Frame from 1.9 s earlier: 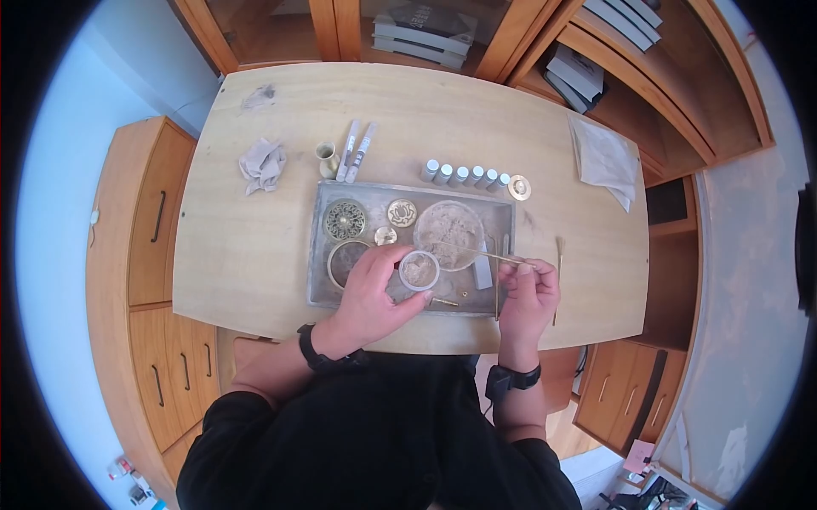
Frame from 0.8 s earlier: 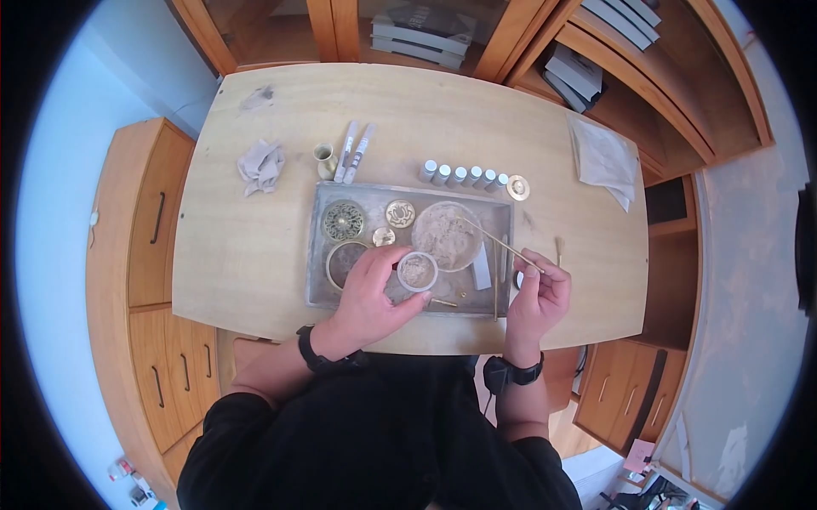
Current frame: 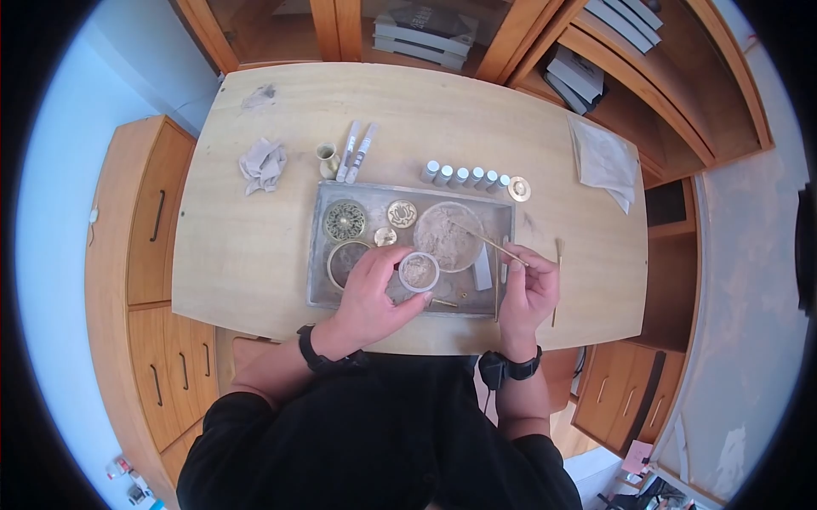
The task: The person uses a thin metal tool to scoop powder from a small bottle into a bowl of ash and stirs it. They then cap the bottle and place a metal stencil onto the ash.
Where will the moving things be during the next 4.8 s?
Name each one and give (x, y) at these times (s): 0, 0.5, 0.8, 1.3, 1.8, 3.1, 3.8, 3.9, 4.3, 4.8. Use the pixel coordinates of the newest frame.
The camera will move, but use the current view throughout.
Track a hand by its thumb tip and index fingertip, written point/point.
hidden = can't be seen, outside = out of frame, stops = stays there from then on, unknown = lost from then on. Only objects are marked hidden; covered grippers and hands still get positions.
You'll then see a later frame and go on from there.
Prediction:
long thin brass spoon: (493, 245) (503, 255) (495, 251) (494, 268) (482, 286) (474, 270) (489, 281) (480, 283) (497, 268) (500, 255)
right hand: (514, 262)/(522, 258) (524, 260)/(528, 258) (533, 260)/(535, 256) (543, 278)/(547, 272) (517, 294)/(528, 292) (486, 284)/(491, 278) (501, 291)/(508, 289) (496, 295)/(505, 291) (509, 279)/(518, 274) (515, 267)/(524, 261)

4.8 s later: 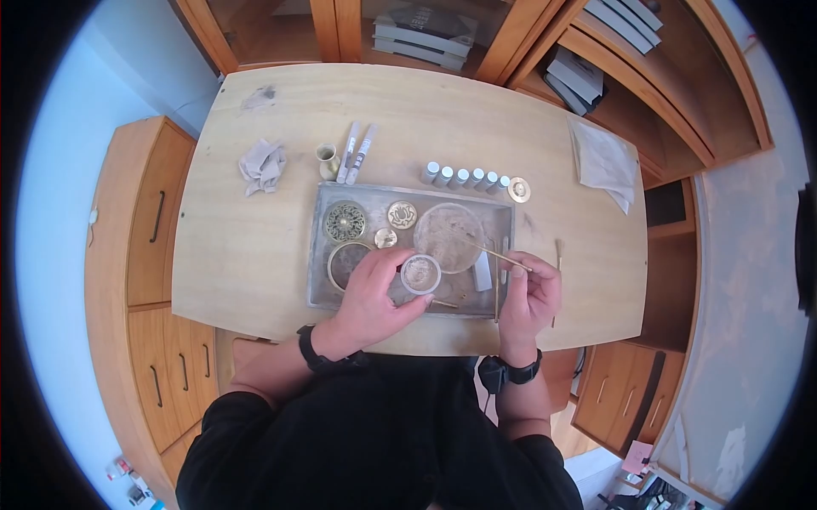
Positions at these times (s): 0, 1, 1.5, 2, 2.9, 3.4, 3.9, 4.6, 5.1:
long thin brass spoon: (500, 256) (508, 253) (489, 280) (485, 297) (480, 297) (491, 290) (506, 280) (518, 280) (512, 276)
right hand: (515, 268)/(524, 262) (542, 261)/(544, 258) (528, 292)/(538, 286) (524, 308)/(533, 303) (515, 311)/(528, 308) (536, 306)/(545, 302) (552, 295)/(559, 291) (504, 325)/(510, 327) (488, 326)/(492, 327)

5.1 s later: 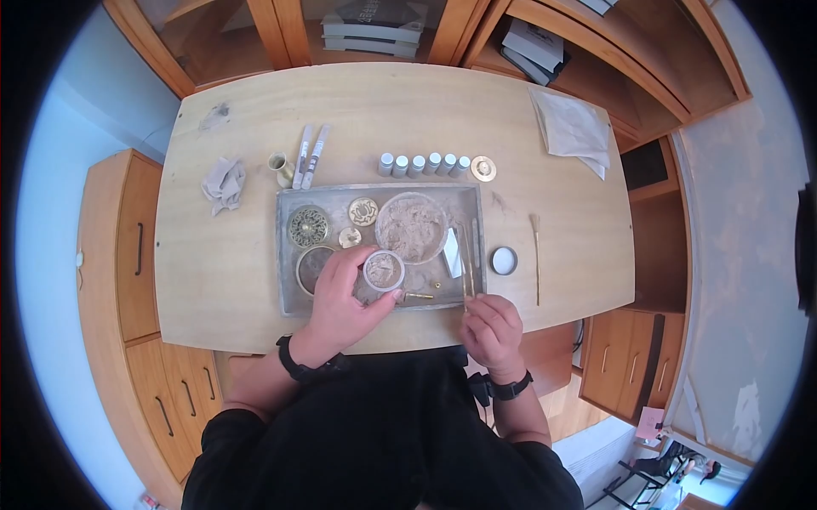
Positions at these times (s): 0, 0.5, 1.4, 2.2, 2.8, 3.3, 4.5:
small clear powder jar: (383, 270) (383, 271) (384, 271) (388, 285) (390, 297) (389, 295) (396, 301)
long thin brass spoon: (468, 263) (450, 261) stops
black jar lid with white lining: (503, 260) (503, 260) (496, 264) (404, 285) (403, 300) (401, 294) (410, 299)
left hand: (391, 291)/(377, 252) (390, 293)/(375, 251) (391, 292)/(375, 252) (395, 308)/(380, 263) (403, 313)/(391, 276) (401, 312)/(387, 274) (405, 315)/(397, 278)
right hand: (466, 314)/(469, 315) (471, 322)/(478, 315) (484, 280)/(502, 232) (405, 315)/(391, 262) (417, 319)/(387, 280) (402, 316)/(393, 271) (425, 318)/(399, 294)

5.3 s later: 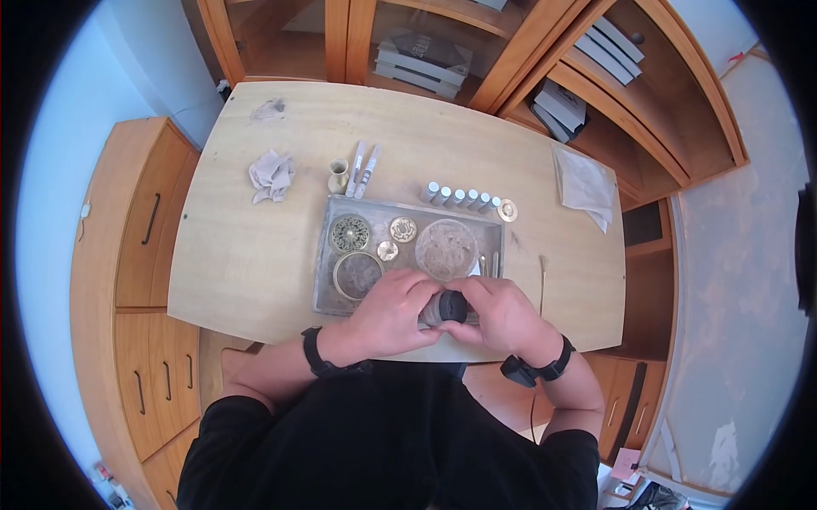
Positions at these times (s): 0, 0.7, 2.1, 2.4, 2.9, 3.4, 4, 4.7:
small clear powder jar: (433, 310) (433, 314) (432, 313) (431, 310) (398, 159) (406, 176) (406, 183) (406, 183)
black jar lid with white lining: (453, 306) (452, 312) (451, 310) (450, 307) (411, 147) (409, 169) (406, 178) (406, 178)
left hand: (441, 328)/(441, 292) (439, 329)/(440, 296) (441, 327)/(438, 295) (442, 326)/(437, 293) (409, 178)/(401, 132) (395, 179)/(403, 158) (394, 185)/(412, 157) (342, 246)/(338, 224)
right hand: (445, 326)/(453, 290) (454, 333)/(449, 295) (456, 331)/(445, 288) (454, 329)/(444, 285) (485, 321)/(488, 285) (495, 328)/(501, 298) (507, 316)/(513, 300) (510, 310)/(516, 294)

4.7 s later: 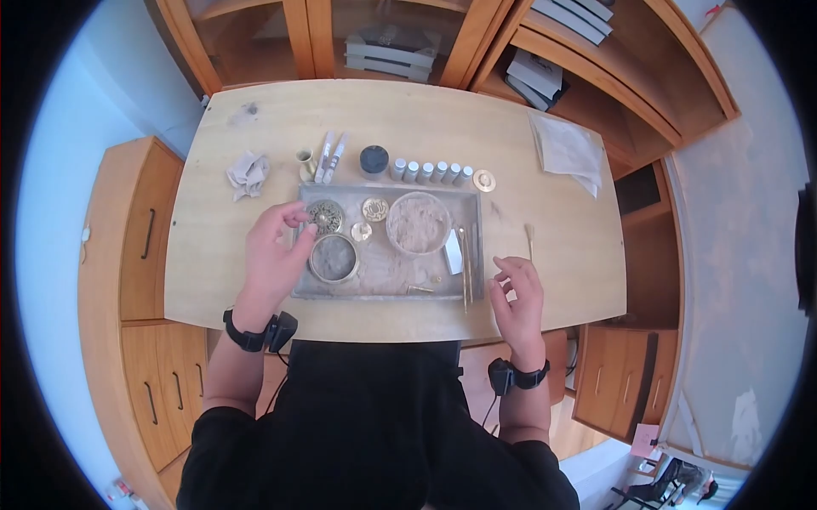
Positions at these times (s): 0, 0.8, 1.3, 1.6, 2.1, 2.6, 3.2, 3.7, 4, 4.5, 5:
round brass ash press: (361, 231) (361, 231) (361, 231) (364, 232) (372, 209) (436, 214) (430, 211) (408, 221) (410, 234) (429, 213) (437, 228)
left hand: (309, 228)/(303, 206) (302, 258)/(295, 245) (292, 271)/(287, 260) (289, 266)/(281, 254) (289, 272)/(283, 259) (291, 272)/(287, 259) (291, 273)/(285, 257) (296, 271)/(292, 256) stops
right hand: (491, 280)/(494, 262) (444, 286)/(439, 274) (375, 239)/(367, 232) (374, 237)/(368, 234) (400, 203)/(395, 197) (447, 212)/(451, 205) (438, 201)/(446, 202) (414, 213)/(418, 210) (421, 226)/(420, 221) (438, 209)/(434, 202) (449, 225)/(450, 221)

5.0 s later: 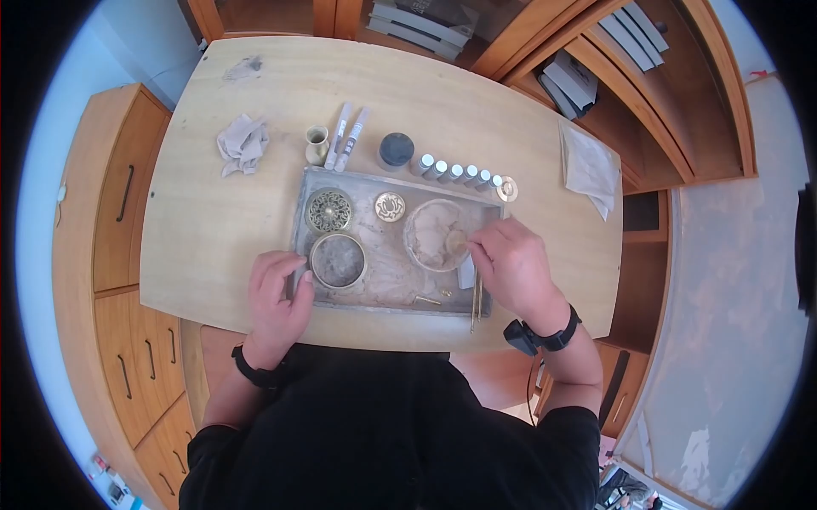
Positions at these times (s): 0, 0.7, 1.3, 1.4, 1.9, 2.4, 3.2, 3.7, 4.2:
round brass ash press: (457, 241) (424, 251) (420, 223) (420, 230) (433, 255) (443, 241) (450, 225) (442, 253) (438, 231)
right hand: (476, 247)/(478, 243) (438, 253)/(448, 253) (433, 226)/(444, 225) (431, 232)/(441, 230) (452, 256)/(450, 250) (465, 251)/(462, 242) (471, 234)/(473, 232) (459, 258)/(468, 259) (446, 234)/(457, 235)

